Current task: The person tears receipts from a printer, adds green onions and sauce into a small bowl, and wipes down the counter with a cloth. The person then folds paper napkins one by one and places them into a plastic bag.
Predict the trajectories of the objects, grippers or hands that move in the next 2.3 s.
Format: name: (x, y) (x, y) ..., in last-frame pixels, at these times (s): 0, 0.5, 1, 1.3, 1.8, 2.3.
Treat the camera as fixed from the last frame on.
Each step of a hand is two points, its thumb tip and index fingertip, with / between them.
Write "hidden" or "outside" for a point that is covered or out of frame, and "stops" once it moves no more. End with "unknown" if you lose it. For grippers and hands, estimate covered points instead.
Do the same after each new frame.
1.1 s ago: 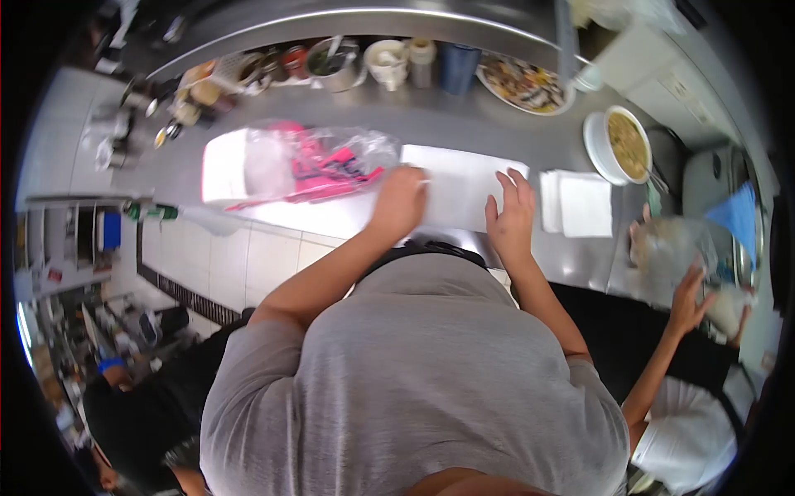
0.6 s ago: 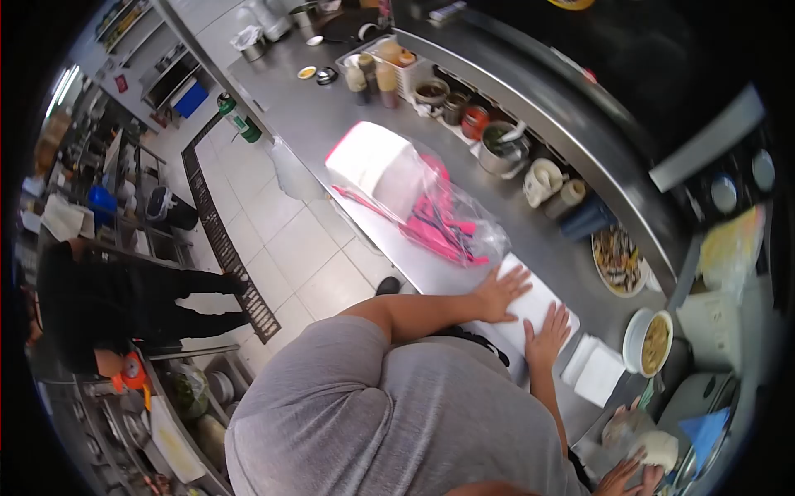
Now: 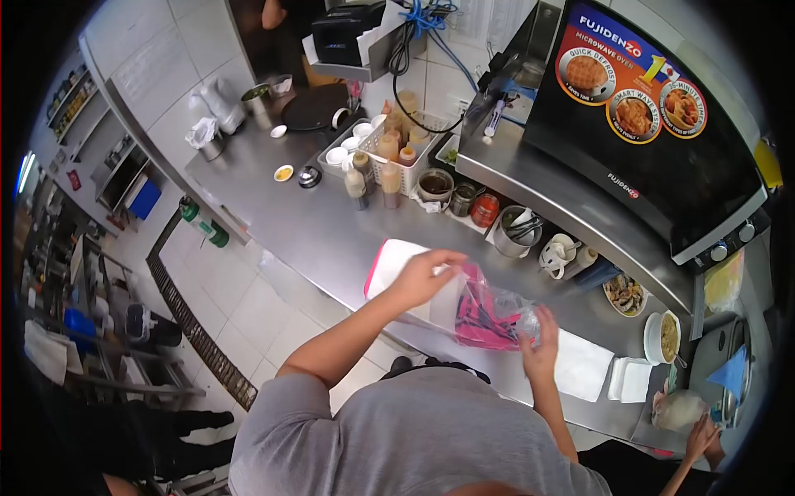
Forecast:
pink and clear plastic bag of napkins: (450, 299) (450, 302) (437, 302) (430, 290) (445, 292) (445, 292)
pink-handled scissors: (355, 94) (355, 94) (358, 124) (360, 151) (368, 226) (540, 375)
left hand: (457, 270)/(462, 257) (336, 147)/(339, 141) (357, 98)/(358, 93) (336, 76)/(329, 73) (366, 224)/(400, 209) (535, 356)/(564, 367)
right hand: (522, 333)/(537, 310) (475, 268)/(484, 252) (455, 270)/(468, 259) (442, 246)/(451, 234) (381, 235)/(379, 232) (519, 392)/(521, 366)

